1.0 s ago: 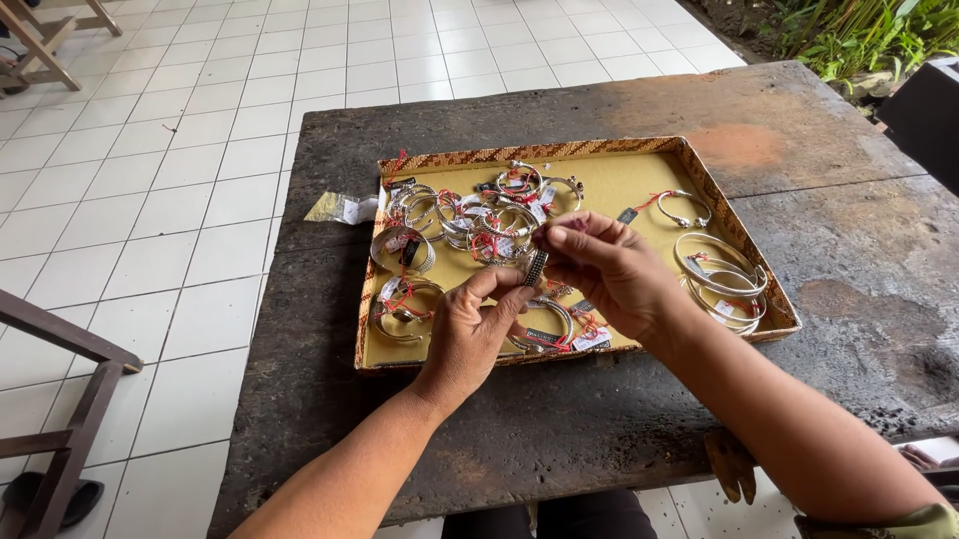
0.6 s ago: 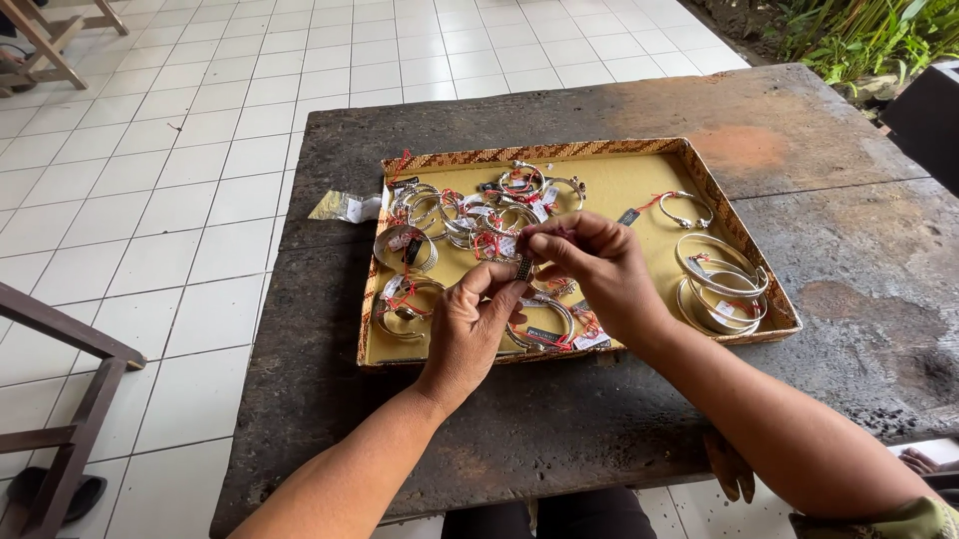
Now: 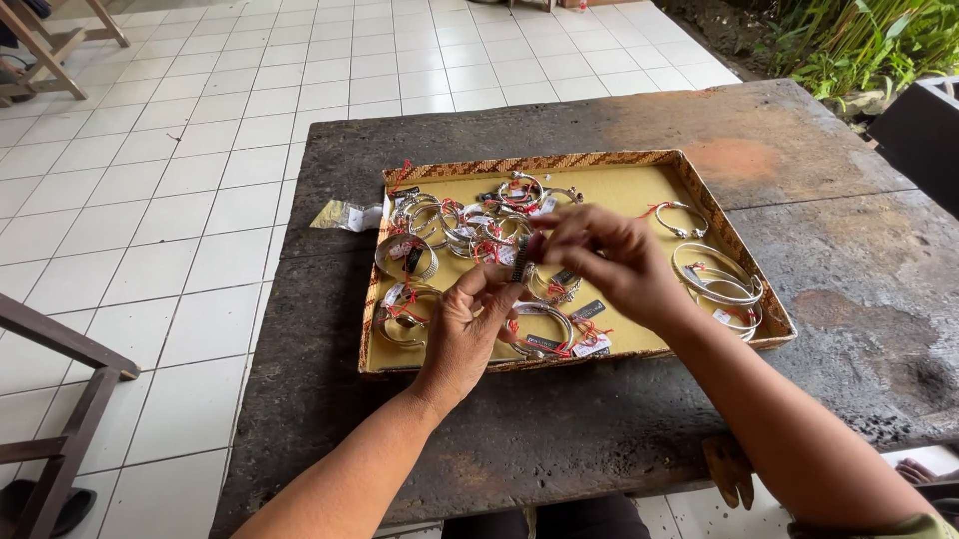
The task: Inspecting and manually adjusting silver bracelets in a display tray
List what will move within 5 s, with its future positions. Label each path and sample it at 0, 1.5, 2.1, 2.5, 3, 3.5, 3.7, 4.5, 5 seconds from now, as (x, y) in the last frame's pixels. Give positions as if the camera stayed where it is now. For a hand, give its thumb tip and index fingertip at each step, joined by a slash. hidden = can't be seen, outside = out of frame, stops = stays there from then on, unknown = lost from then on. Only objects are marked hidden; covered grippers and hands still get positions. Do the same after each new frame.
patterned silver cuff bracelet: (520, 266) (552, 298) (545, 299) (544, 305) (530, 261) (536, 275) (535, 281) (509, 253) (524, 256)
maroon polishing cloth: (536, 246) (575, 268) (569, 276) (569, 291) (562, 266) (574, 269) (569, 278) (580, 238) (543, 283)
left hand: (520, 286)/(526, 288) (536, 301)/(541, 307) (528, 297)/(534, 302) (532, 299)/(538, 303) (468, 255)/(506, 246) (501, 274)/(513, 267) (505, 281)/(509, 271) (492, 264)/(498, 270) (521, 280)/(518, 283)
right hand: (541, 255)/(540, 251) (567, 280)/(561, 269) (567, 284)/(558, 271) (562, 301)/(555, 286) (560, 248)/(560, 244) (572, 262)/(550, 256) (571, 284)/(544, 269) (569, 229)/(561, 217) (526, 277)/(533, 277)

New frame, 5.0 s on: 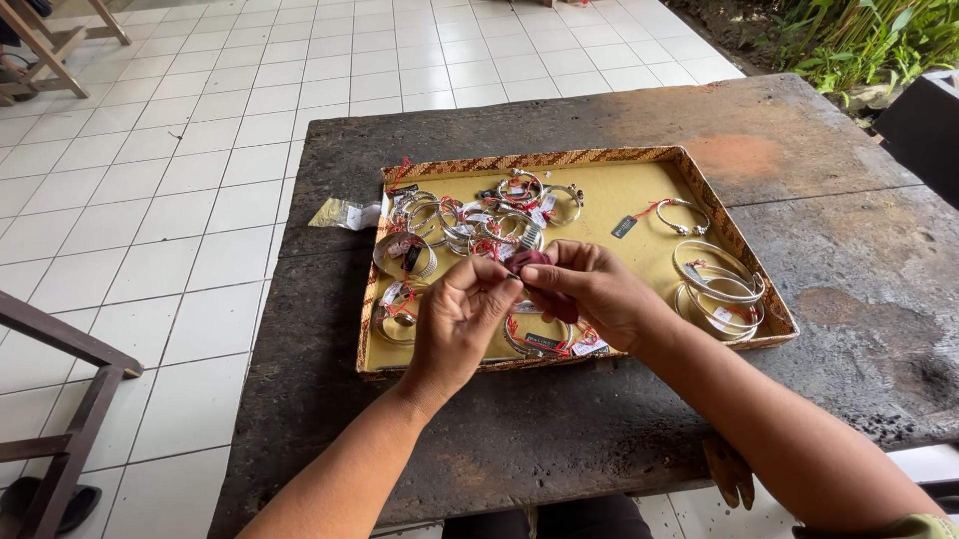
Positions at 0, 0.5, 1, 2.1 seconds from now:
patterned silver cuff bracelet: (523, 255) (530, 269) (525, 293) (550, 316)
maroon polishing cloth: (542, 281) (561, 262) (531, 260) hidden
left hand: (519, 279)/(517, 282) (528, 287)/(529, 300) (529, 289)/(532, 257) (518, 325)/(557, 292)
right hand: (526, 275)/(532, 276) (527, 259)/(523, 234) (534, 260)/(526, 251) (520, 323)/(519, 314)

